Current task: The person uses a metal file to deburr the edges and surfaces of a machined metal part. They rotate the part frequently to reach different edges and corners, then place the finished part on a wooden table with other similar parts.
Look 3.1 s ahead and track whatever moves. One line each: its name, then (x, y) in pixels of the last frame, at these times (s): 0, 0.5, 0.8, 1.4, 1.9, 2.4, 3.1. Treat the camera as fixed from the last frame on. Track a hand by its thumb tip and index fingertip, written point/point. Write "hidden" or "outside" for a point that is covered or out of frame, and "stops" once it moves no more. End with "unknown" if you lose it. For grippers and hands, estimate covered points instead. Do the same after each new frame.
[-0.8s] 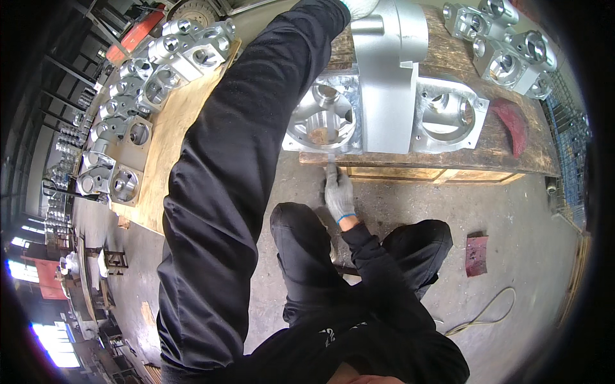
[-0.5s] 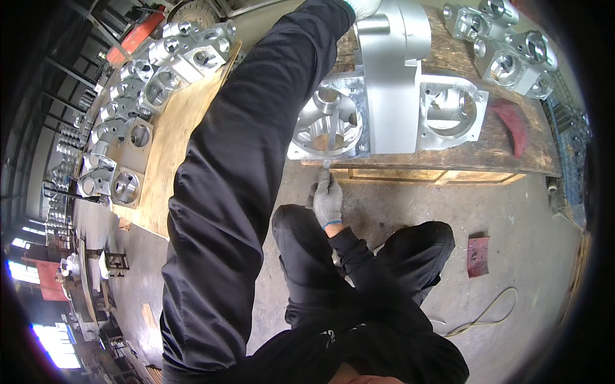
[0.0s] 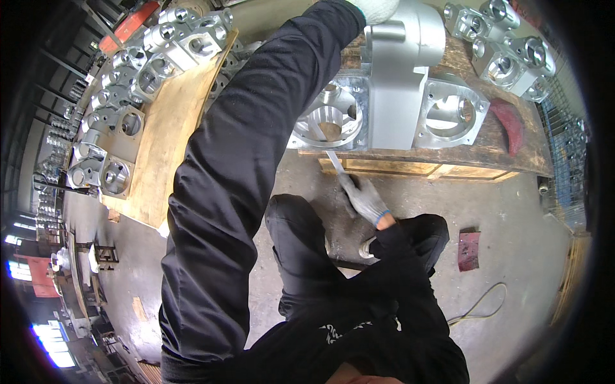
large machined aluminum housing: (392, 95) (399, 123) (393, 113) stops
flat metal file with dark handle: (333, 158) (349, 187) (337, 174) (337, 183) (366, 192) (367, 181) (359, 160)
left hand: outside (438, 69)/(418, 37) (286, 129)/(283, 123) (323, 155)/(332, 165) (358, 162)/(365, 172) (361, 146)/(371, 160) (339, 141)/(354, 157)
right hand: (340, 177)/(343, 190) (352, 207)/(356, 210) (346, 199)/(347, 185) (340, 202)/(339, 188) (365, 232)/(362, 212) (358, 220)/(357, 204) (369, 179)/(365, 165)

